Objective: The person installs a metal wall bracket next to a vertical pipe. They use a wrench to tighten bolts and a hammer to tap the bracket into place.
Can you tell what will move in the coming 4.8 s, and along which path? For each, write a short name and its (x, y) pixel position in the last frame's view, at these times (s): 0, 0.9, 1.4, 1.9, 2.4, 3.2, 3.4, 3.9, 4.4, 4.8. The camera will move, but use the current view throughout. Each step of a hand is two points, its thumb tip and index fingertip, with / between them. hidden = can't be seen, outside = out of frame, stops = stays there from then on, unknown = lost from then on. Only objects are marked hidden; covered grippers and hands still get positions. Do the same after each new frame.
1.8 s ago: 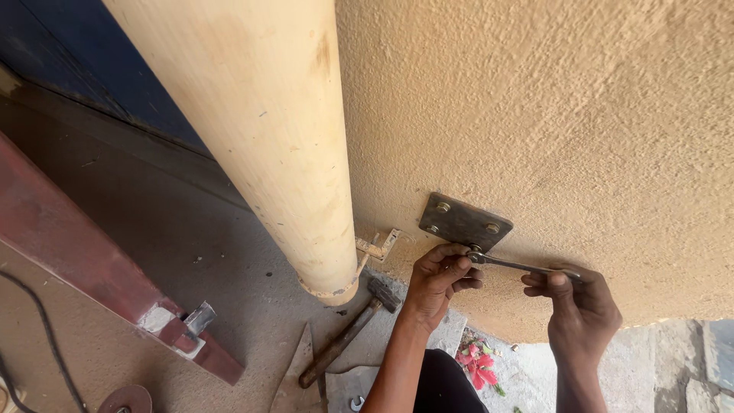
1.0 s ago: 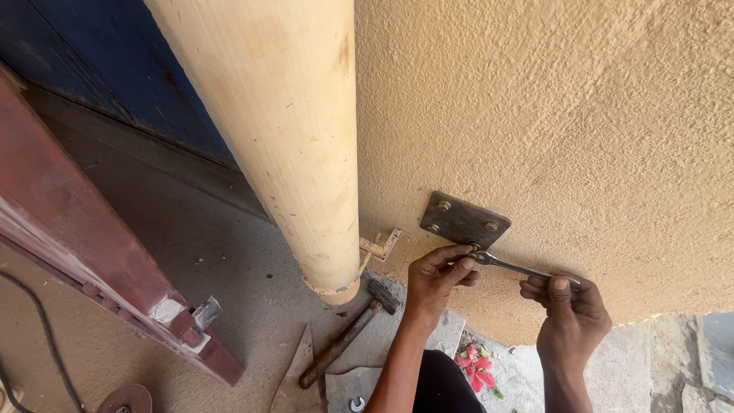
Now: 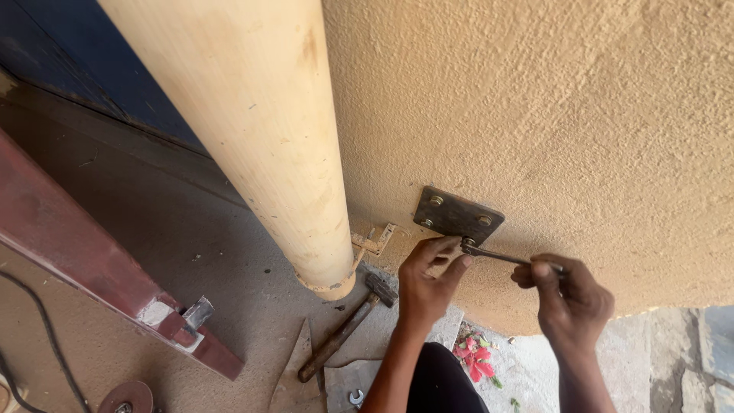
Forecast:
steel open-ended wrench: (513, 259) (521, 277) (520, 273) (526, 281) (520, 271) (524, 269) (521, 271) hidden hidden hidden
wooden-handled hammer: (352, 324) (354, 336) (437, 375) outside outside (512, 364) outside (553, 400) (382, 350) (410, 325)
left hand: (472, 263)/(461, 245) (502, 278)/(472, 203) (503, 265)/(472, 205) (500, 277)/(474, 211) (498, 274)/(473, 208) (502, 265)/(477, 206) (498, 277)/(474, 211) (447, 212)/(424, 222) (459, 261)/(424, 264) (528, 328)/(484, 302)
right hand: (540, 266)/(537, 261) (442, 335)/(434, 345) (412, 346)/(408, 350) (526, 394)/(521, 394) (552, 392)/(543, 386) (497, 373)/(493, 359) (568, 396)/(565, 385) (531, 394)/(529, 378) (399, 357)/(412, 333) (483, 323)/(485, 311)

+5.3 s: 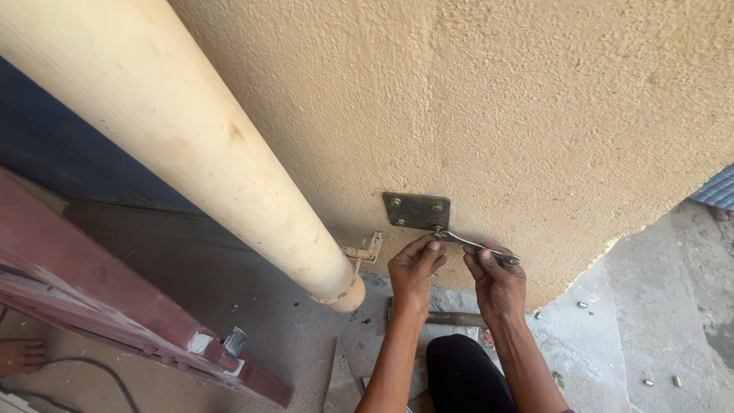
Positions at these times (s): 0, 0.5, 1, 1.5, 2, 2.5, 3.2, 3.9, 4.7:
steel open-ended wrench: (478, 247) (469, 254) (475, 256) (464, 250) (469, 252) (474, 248) (475, 258) (484, 247) (460, 235)
left hand: (436, 244)/(437, 237) (437, 242)/(436, 234) (440, 242)/(442, 235) (437, 244)/(440, 237) (434, 244)/(442, 239) (442, 236)/(463, 249) (436, 237)/(464, 252) (437, 224)/(454, 242) (427, 222)/(455, 248)
right hand: (486, 254)/(486, 248) (477, 263)/(475, 257) (481, 262)/(477, 258) (471, 245)/(481, 275) (469, 243)/(491, 263) (488, 248)/(494, 255) (492, 248)/(504, 264) (580, 230)/(546, 267) (519, 214)/(505, 241)

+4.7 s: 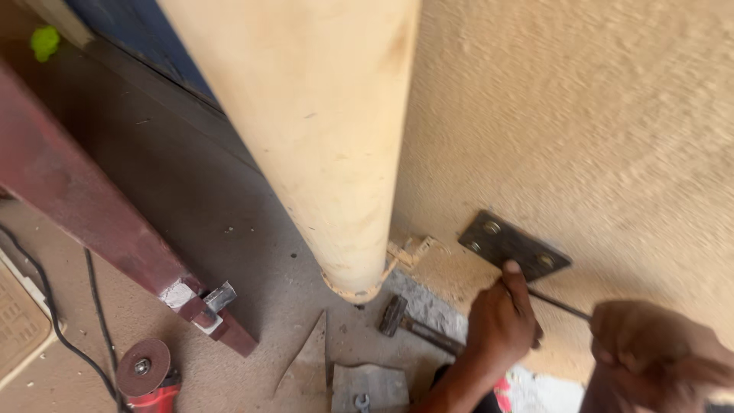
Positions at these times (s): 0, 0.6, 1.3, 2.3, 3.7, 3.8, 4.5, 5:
steel open-ended wrench: (564, 307) (558, 312) (553, 293) hidden (506, 254) (506, 260) (497, 273) (516, 272)
wooden-handled hammer: (430, 335) (430, 335) (430, 335) (430, 335) (430, 335) (430, 335) (417, 326) (429, 385)
left hand: (518, 264)/(530, 306) (560, 308)/(506, 298) (558, 292)/(512, 292) (538, 285)/(514, 295) (526, 271)/(506, 296) (522, 274)/(498, 302) (525, 289)/(479, 308) (535, 290)/(487, 306)
right hand: (713, 352)/(640, 357) (634, 358)/(601, 335) (592, 311)/(583, 306) (515, 295)/(524, 293) (553, 355)/(533, 353) (468, 353)/(470, 349) (406, 348)/(420, 332) (437, 387)/(419, 394)

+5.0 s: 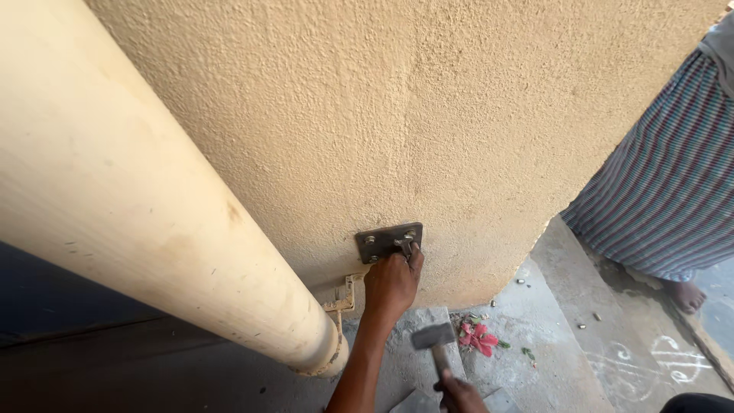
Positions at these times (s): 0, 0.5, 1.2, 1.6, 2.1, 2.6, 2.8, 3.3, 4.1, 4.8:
steel open-ended wrench: (405, 247) (419, 260) (367, 277) (395, 308) (448, 330) (463, 265) (447, 264) (439, 268) (442, 258) (445, 259)
wooden-handled hammer: (444, 369) (466, 311) (486, 310) (480, 372) outside stops
left hand: (421, 248)/(409, 281) (424, 260)/(414, 280) (393, 275)/(392, 302) (405, 314)/(404, 327) (435, 339)/(421, 337) (412, 276)/(404, 261) (408, 270)/(405, 258) (407, 267)/(404, 260) (407, 267)/(405, 261) (410, 267)/(410, 263)
right hand: (441, 363)/(438, 380) (467, 300)/(446, 318) (468, 320)/(447, 334) (463, 359)/(455, 380) (464, 319)/(456, 304) (484, 268)/(484, 261) (467, 268)/(467, 262) (456, 271)/(455, 264) (463, 259)/(463, 249) (462, 258)/(463, 247)

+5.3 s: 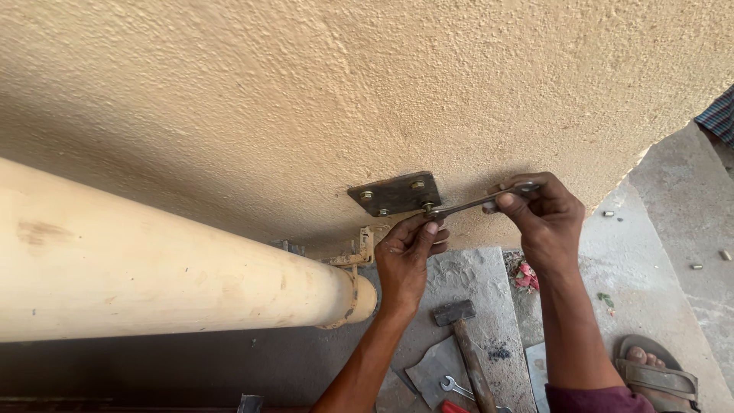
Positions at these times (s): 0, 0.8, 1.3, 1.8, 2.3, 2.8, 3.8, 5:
steel open-ended wrench: (482, 201) (475, 200) (470, 203) (484, 208) (473, 214) (470, 211) (471, 204) (457, 206)
wooden-handled hammer: (469, 354) (469, 354) (469, 354) (469, 354) (469, 354) (453, 352) (621, 288) (615, 285)
left hand: (432, 225)/(434, 216) (432, 225)/(435, 218) (441, 231)/(420, 212) (472, 207)/(445, 169) (475, 205)/(388, 174) (462, 198)/(396, 177) (454, 192)/(405, 175) (454, 194)/(402, 179)
right hand: (503, 199)/(511, 190) (490, 196)/(496, 184) (485, 199)/(489, 188) (492, 217)/(496, 206) (466, 301)/(468, 302) (432, 358)/(454, 366) (614, 285)/(580, 285) (598, 292)/(568, 294)

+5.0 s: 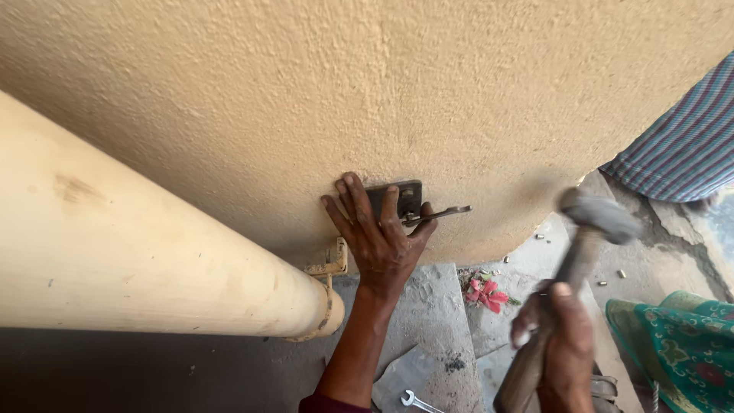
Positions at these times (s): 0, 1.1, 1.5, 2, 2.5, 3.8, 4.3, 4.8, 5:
steel open-ended wrench: (437, 216) (427, 210) (428, 219) (412, 206) (402, 206) (406, 202) (385, 211) (395, 196) (402, 206)
wooden-handled hammer: (562, 293) (471, 300) (465, 302) (437, 305) (489, 317) (456, 352) (456, 348) stops
left hand: (432, 206)/(390, 190) (433, 211)/(387, 192) (428, 212)/(386, 193) (428, 207)/(381, 191) (422, 219)/(409, 217) (418, 214)/(414, 203) (396, 219)/(395, 209) (407, 211)/(405, 200) (410, 213)/(409, 201)
right hand: (555, 290)/(530, 294) (511, 298)/(496, 312) (502, 289)/(495, 290) (465, 321)/(465, 322) (487, 315)/(484, 331) (442, 345)/(446, 356) stops

